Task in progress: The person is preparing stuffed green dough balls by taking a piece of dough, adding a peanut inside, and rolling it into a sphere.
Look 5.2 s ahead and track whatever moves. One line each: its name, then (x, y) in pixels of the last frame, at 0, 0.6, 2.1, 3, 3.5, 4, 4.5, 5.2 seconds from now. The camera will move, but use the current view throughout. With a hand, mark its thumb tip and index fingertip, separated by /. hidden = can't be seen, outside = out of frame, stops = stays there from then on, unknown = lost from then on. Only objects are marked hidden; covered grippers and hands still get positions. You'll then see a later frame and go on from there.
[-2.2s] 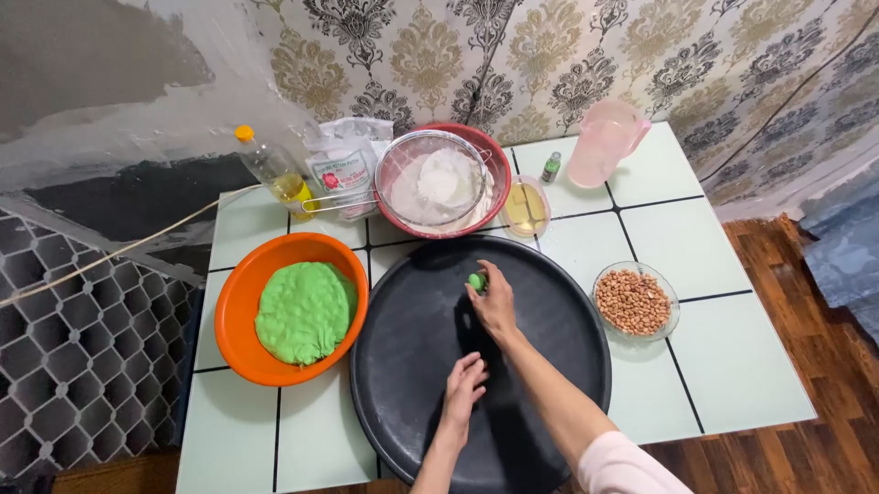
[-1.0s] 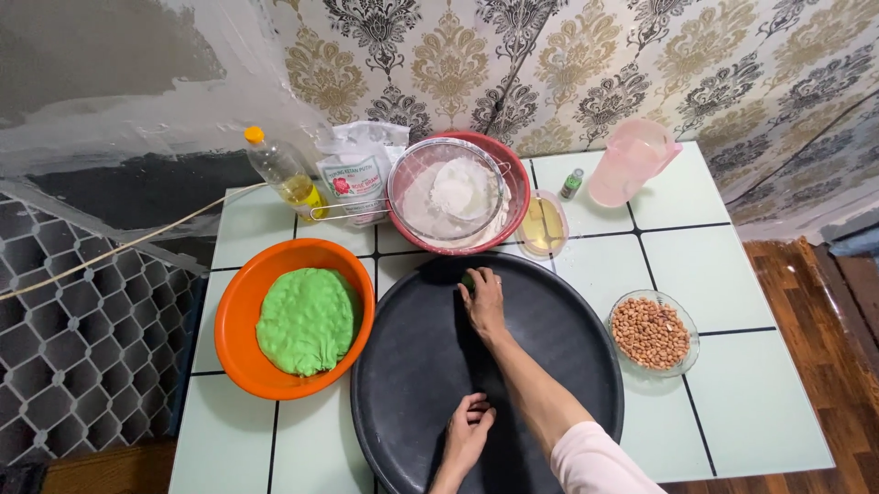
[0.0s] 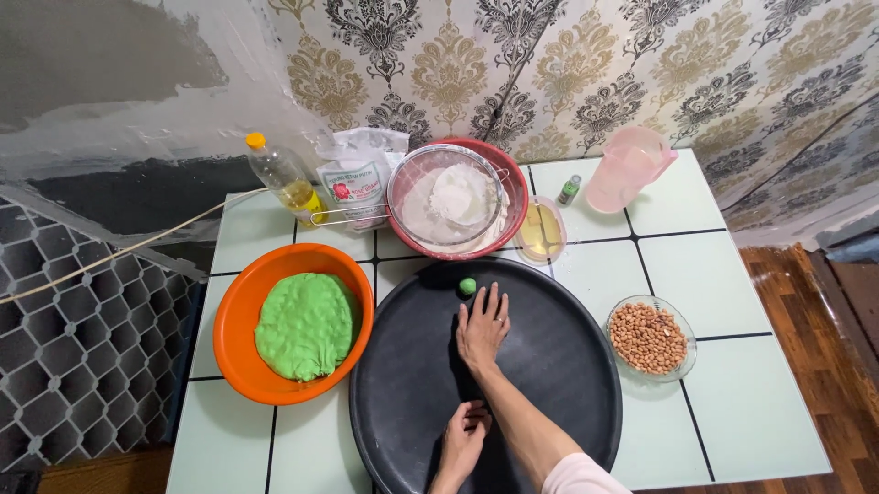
left hand: (487, 417)/(485, 405) (416, 406)/(420, 393) (333, 346)/(334, 330) (322, 361)/(314, 355) (332, 354)/(326, 346) (308, 353)/(312, 347) (307, 355)/(309, 347) (308, 350)/(312, 339)
right hand: (463, 307)/(482, 289) (485, 327)/(502, 303) (454, 399)/(433, 386) (342, 371)/(341, 356) (342, 372)/(341, 357) (343, 371)/(343, 356) (343, 373)/(338, 341) (322, 357)/(306, 324)

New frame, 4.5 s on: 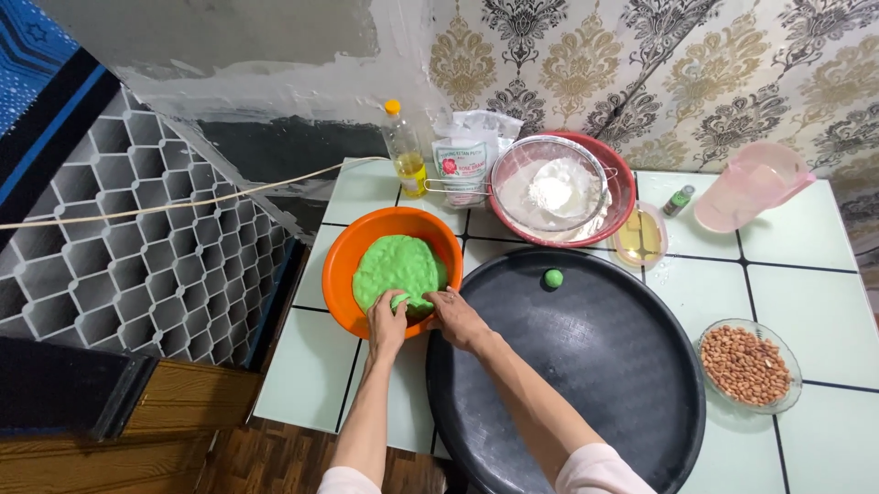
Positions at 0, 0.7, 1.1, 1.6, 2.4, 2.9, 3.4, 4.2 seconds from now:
piece of green dough: (400, 301) (399, 299) (402, 289) (396, 287) (386, 284) (390, 288) (387, 281) hidden
left hand: (401, 303)/(403, 297) (402, 299)/(407, 291) (404, 297)/(410, 283) (405, 297)/(409, 287) (391, 274)/(396, 267) (394, 298)/(387, 275) (393, 280)/(388, 266) (403, 279)/(405, 284)
right hand: (424, 330)/(424, 300) (409, 310)/(401, 278) (414, 307)/(406, 278) (422, 312)/(410, 275) (415, 298)/(415, 277) (402, 302)/(403, 272) (412, 297)/(416, 270) (414, 303)/(406, 268)

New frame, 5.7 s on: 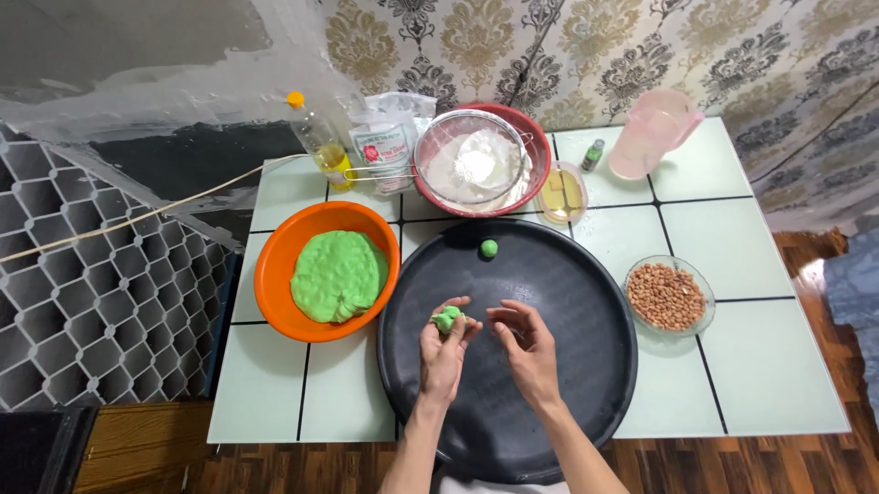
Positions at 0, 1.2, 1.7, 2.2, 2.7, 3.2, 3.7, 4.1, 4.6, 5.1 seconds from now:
piece of green dough: (446, 318) (504, 343) (514, 363) (504, 353) (490, 357) (491, 361) (479, 351) (480, 357) (433, 355) (451, 358)
left hand: (459, 313)/(461, 300) (502, 336)/(508, 324) (534, 376)/(531, 343) (518, 351)/(521, 341) (508, 354)/(508, 346) (507, 356)/(510, 350) (490, 339)/(497, 335) (509, 349)/(507, 346) (447, 334)/(451, 350) (473, 345)/(471, 334)
right hand: (496, 325)/(500, 299) (522, 356)/(531, 326) (522, 356)/(532, 336) (529, 368)/(527, 331) (520, 356)/(523, 340) (509, 363)/(513, 333) (508, 374)/(489, 346) (500, 363)/(495, 340) (544, 339)/(551, 307) (472, 344)/(477, 323)

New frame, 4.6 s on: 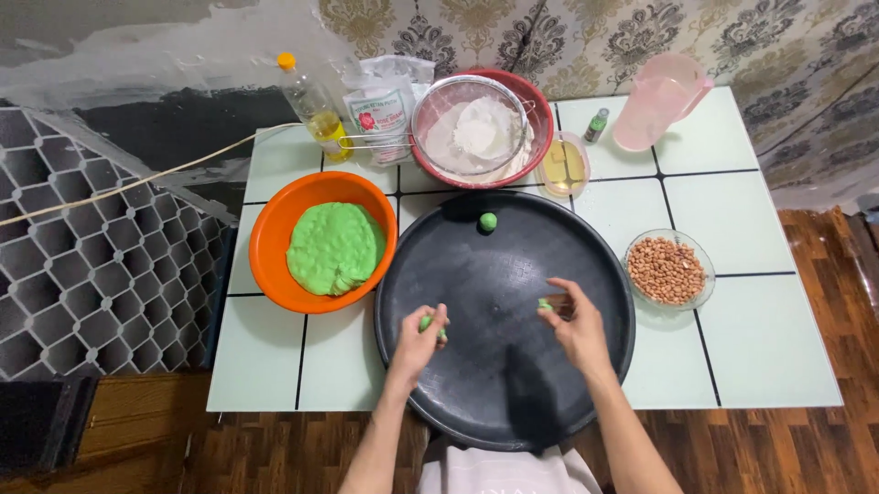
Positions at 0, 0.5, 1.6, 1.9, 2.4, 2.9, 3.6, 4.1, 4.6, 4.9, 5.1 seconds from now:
piece of green dough: (430, 327) (448, 330) (522, 329) (531, 298) (477, 311) (485, 317) (489, 303) (476, 314) (482, 314) (513, 308) (491, 308)
left hand: (444, 306)/(448, 323) (470, 317)/(469, 306) (349, 269)/(345, 276) (397, 258)/(392, 255) (483, 303)/(493, 299) (490, 307)/(495, 300) (484, 300)/(501, 287) (454, 290)/(479, 300) (470, 295)/(490, 271) (512, 318)/(517, 280) (487, 296)/(494, 290)
right hand: (541, 312)/(550, 280) (470, 316)/(475, 296) (534, 327)/(540, 312) (535, 310)/(562, 281) (541, 328)/(546, 301) (527, 321)/(523, 305) (512, 335)/(497, 290) (518, 317)/(509, 300) (488, 345)/(481, 303) (520, 313)/(529, 278) (504, 336)/(512, 280)

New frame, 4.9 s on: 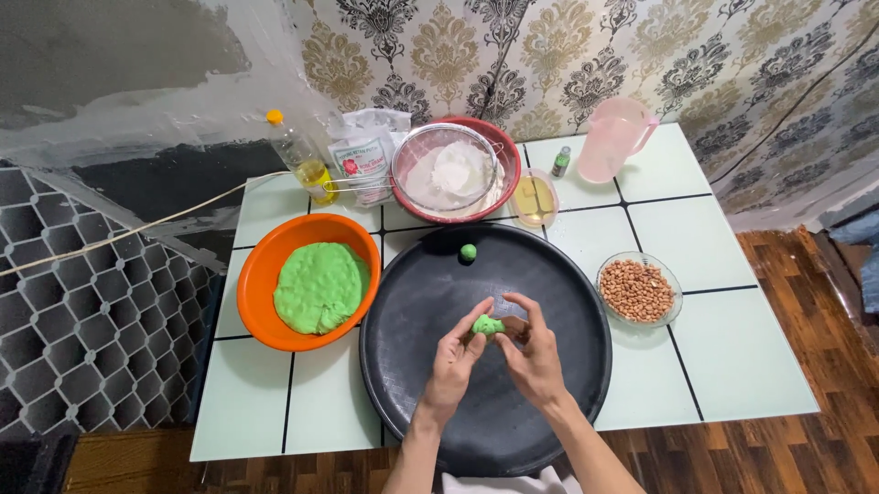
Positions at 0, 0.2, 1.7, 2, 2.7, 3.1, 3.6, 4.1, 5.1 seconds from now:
piece of green dough: (488, 327) (468, 328) hidden (459, 341) (479, 336) (456, 334) (472, 362) (506, 347) (469, 331)
left hand: (486, 335)/(490, 300) (463, 318)/(471, 312) (418, 314)/(434, 356) (456, 325)/(446, 303) (447, 326)/(486, 304) (442, 324)/(456, 325) (437, 317)/(458, 282) (517, 351)/(515, 316) (453, 317)/(476, 311)
right hand: (496, 332)/(502, 298) (481, 354)/(486, 300) (491, 342)/(489, 318) (492, 338)/(489, 317) (488, 339)/(499, 311) (502, 331)/(515, 293) (507, 332)/(515, 285) (553, 284)/(559, 260) (517, 319)/(511, 303)

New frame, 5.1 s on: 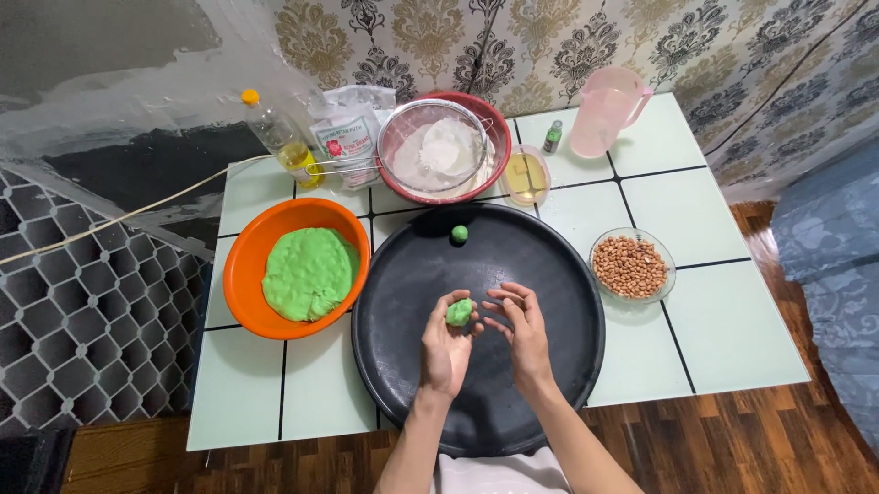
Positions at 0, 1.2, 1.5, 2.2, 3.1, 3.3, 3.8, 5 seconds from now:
piece of green dough: (460, 313) (503, 329) (462, 316) (449, 307) (507, 320) (468, 331) (499, 313) (484, 313)
left hand: (443, 299)/(466, 292) (514, 335)/(509, 298) (453, 299)/(469, 298) (438, 300)/(471, 291) (500, 368)/(494, 284) (433, 311)/(440, 258) (495, 365)/(487, 276) (478, 311)/(479, 298)
right hand: (508, 299)/(501, 283) (548, 258)/(544, 237) (500, 292)/(498, 271) (491, 311)/(489, 283) (529, 283)/(547, 239) (499, 340)/(507, 283) (530, 281)/(534, 232) (537, 265)/(535, 227)

